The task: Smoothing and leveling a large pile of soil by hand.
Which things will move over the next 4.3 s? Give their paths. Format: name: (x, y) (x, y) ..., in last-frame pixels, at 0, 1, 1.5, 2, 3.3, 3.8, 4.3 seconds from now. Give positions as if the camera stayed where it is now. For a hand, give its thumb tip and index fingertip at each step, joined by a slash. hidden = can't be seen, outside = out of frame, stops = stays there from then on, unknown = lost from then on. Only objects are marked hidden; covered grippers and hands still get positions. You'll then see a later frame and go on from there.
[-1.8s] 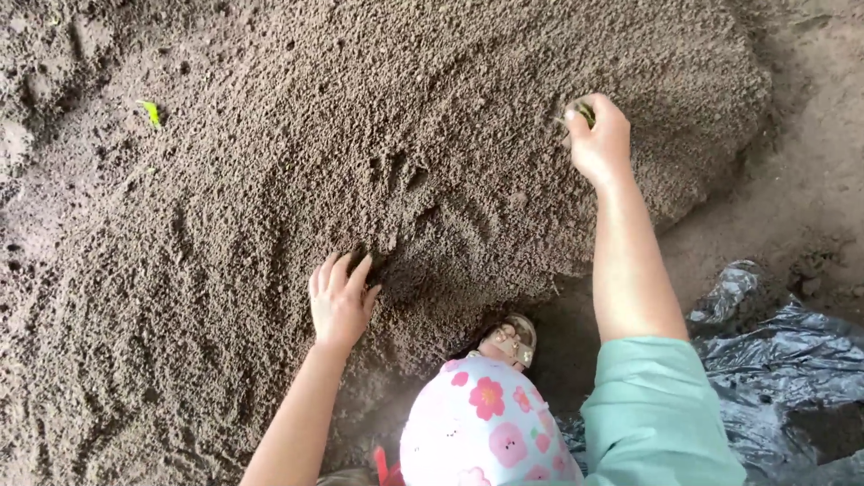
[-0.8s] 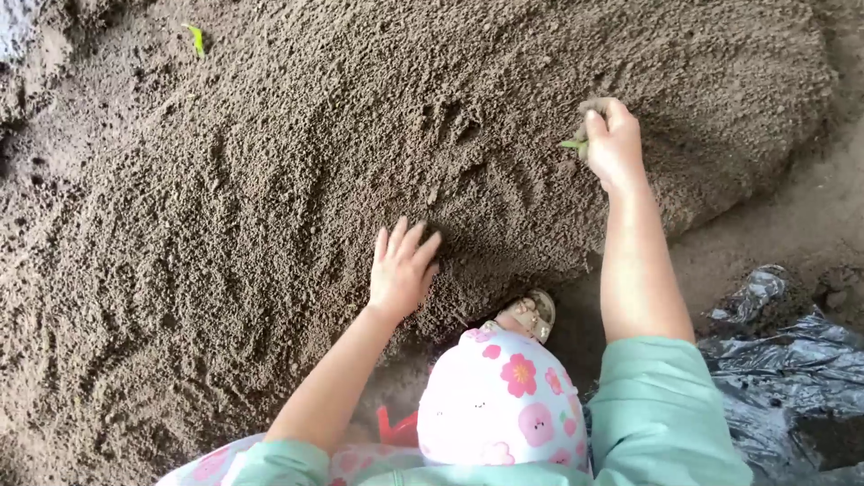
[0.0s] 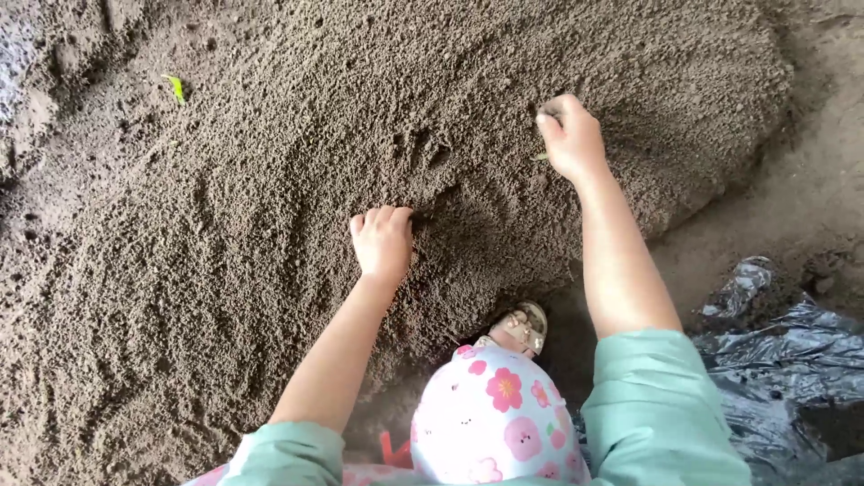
handful of soil clods: hidden hidden (541, 183) (607, 193) hidden hidden hidden
left hand: (408, 223)/(407, 214) (421, 275)/(402, 227) (439, 294)/(430, 258) (426, 294)/(414, 264) (427, 285)/(415, 260) (413, 291)/(402, 263) (403, 303)/(392, 278)
right hand: (537, 119)/(541, 113) (824, 71)/(815, 59) (537, 186)/(538, 175) (614, 192)/(617, 184) (450, 247)/(438, 238) (508, 158)/(516, 167) (535, 99)/(548, 84)

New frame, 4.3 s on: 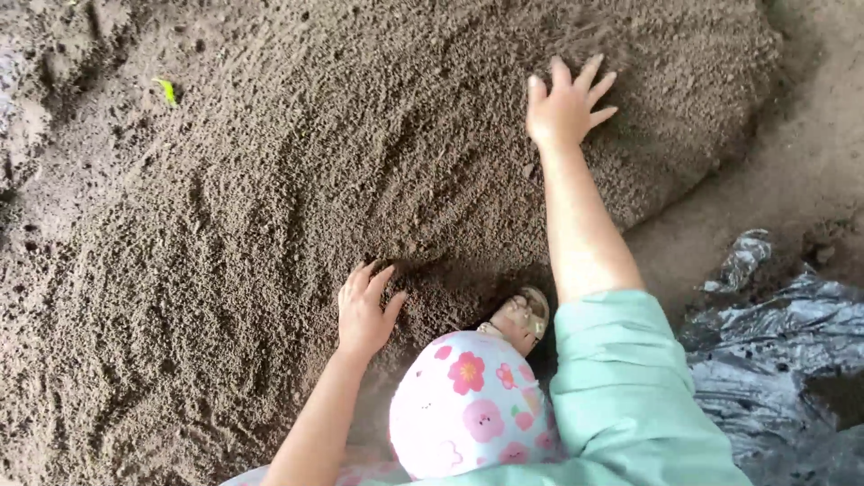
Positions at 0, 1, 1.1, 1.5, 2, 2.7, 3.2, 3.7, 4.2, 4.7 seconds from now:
small soil clod: (528, 171) (545, 166) (560, 179) hidden hidden hidden hidden hidden hidden hidden
left hand: (402, 292)/(390, 267) (417, 282)/(410, 260) (417, 282)/(410, 260) (425, 251)/(412, 218) (491, 219)/(496, 174) (433, 71)/(393, 40) (442, 66)/(395, 37) (448, 60)/(402, 38) (449, 59)/(403, 33) (440, 83)/(407, 55)
right hand: (524, 78)/(537, 63) (548, 169)/(550, 158) (564, 172)/(564, 167) (544, 185)/(535, 175) (748, 62)/(769, 55) outside outside outside outside (623, 33)/(637, 4)

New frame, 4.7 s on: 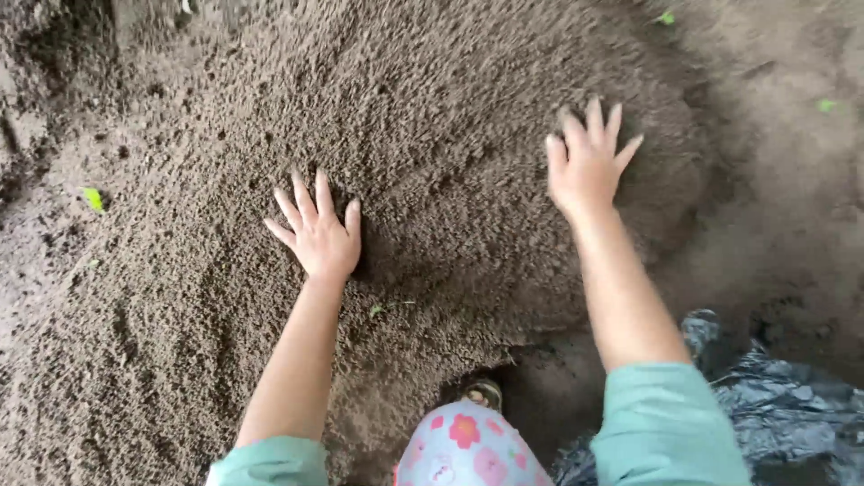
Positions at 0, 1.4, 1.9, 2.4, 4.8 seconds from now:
left hand: (358, 202)/(323, 175) (289, 461)/(297, 436) (297, 444)/(305, 427) (277, 468)/(271, 453) outside
right hand: (540, 145)/(552, 117) (388, 242)/(407, 210) (318, 409)/(306, 384) (409, 303)/(419, 289) (397, 378)/(386, 334)

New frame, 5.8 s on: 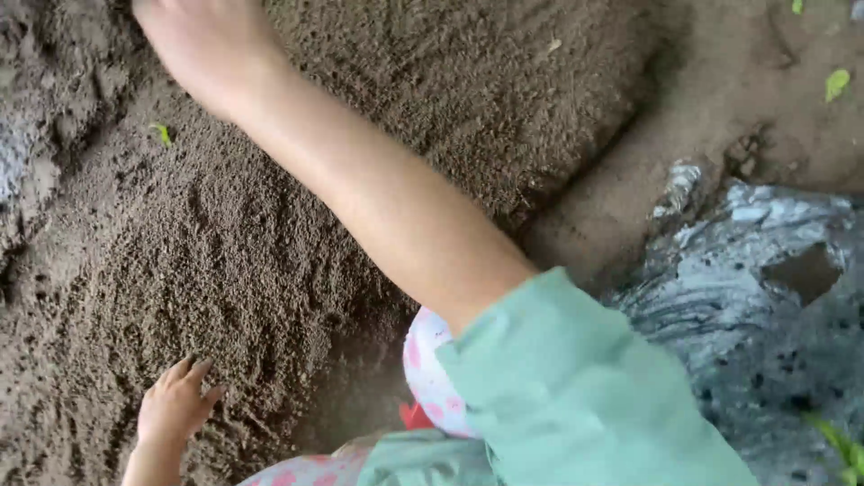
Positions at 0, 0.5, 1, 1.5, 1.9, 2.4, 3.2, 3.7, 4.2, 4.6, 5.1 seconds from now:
left hand: (224, 389)/(207, 357) (229, 387)/(212, 354) (224, 397)/(206, 367) (223, 399)/(205, 370) (221, 404)/(205, 376) (225, 414)/(208, 385) (241, 413)/(226, 389) (246, 427)/(232, 402) (246, 415)/(231, 390) (250, 426)/(234, 405) (244, 427)/(226, 407)

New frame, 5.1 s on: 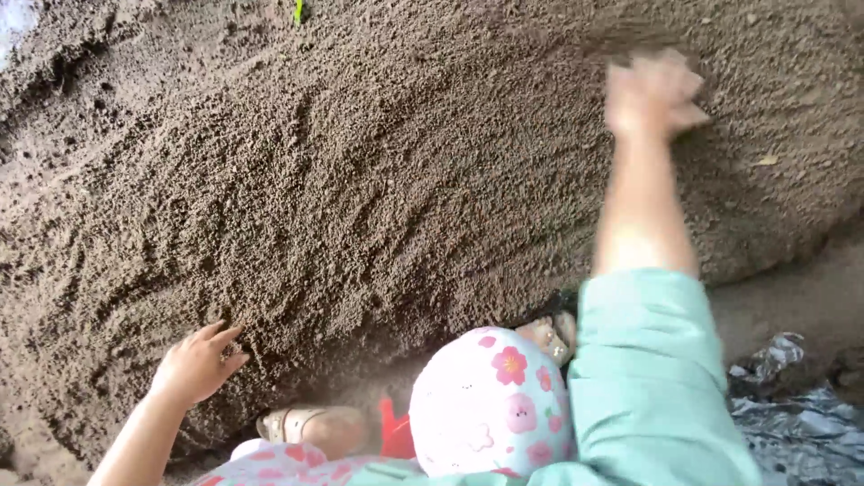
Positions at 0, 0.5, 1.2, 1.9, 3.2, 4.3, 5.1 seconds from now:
left hand: (250, 357)/(240, 326) (273, 332)/(264, 300) (263, 342)/(253, 318) (273, 316)/(258, 293) (211, 310)/(198, 300) (220, 308)/(210, 284) (218, 310)/(206, 286)
right hand: (604, 68)/(646, 56) (369, 219)/(363, 186) (544, 51)/(602, 29) (723, 32)/(757, 34) (641, 181)/(624, 177) (620, 216)/(593, 209) (627, 253)/(618, 229)

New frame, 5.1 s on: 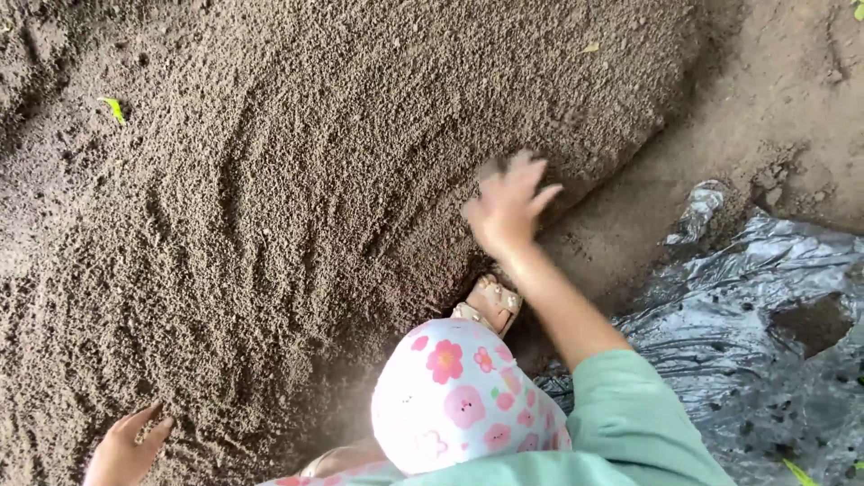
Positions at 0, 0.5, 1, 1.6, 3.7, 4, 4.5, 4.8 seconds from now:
small soil clod: hidden hidden hidden hidden (435, 269) (428, 268) (443, 277) (457, 245)
left hand: (177, 416)/(161, 399) (176, 418)/(160, 399) (176, 414)/(159, 394) (182, 399)/(166, 378) (216, 397)/(204, 365) (219, 412)/(211, 386) (388, 323)/(393, 298) (263, 333)/(267, 335)
right hand: (498, 187)/(485, 167) (491, 195)/(508, 173) (433, 139)/(434, 157) (321, 196)/(319, 176) (430, 260)/(428, 260) (429, 258)/(428, 251) (432, 266)/(431, 249) (454, 250)/(454, 232)

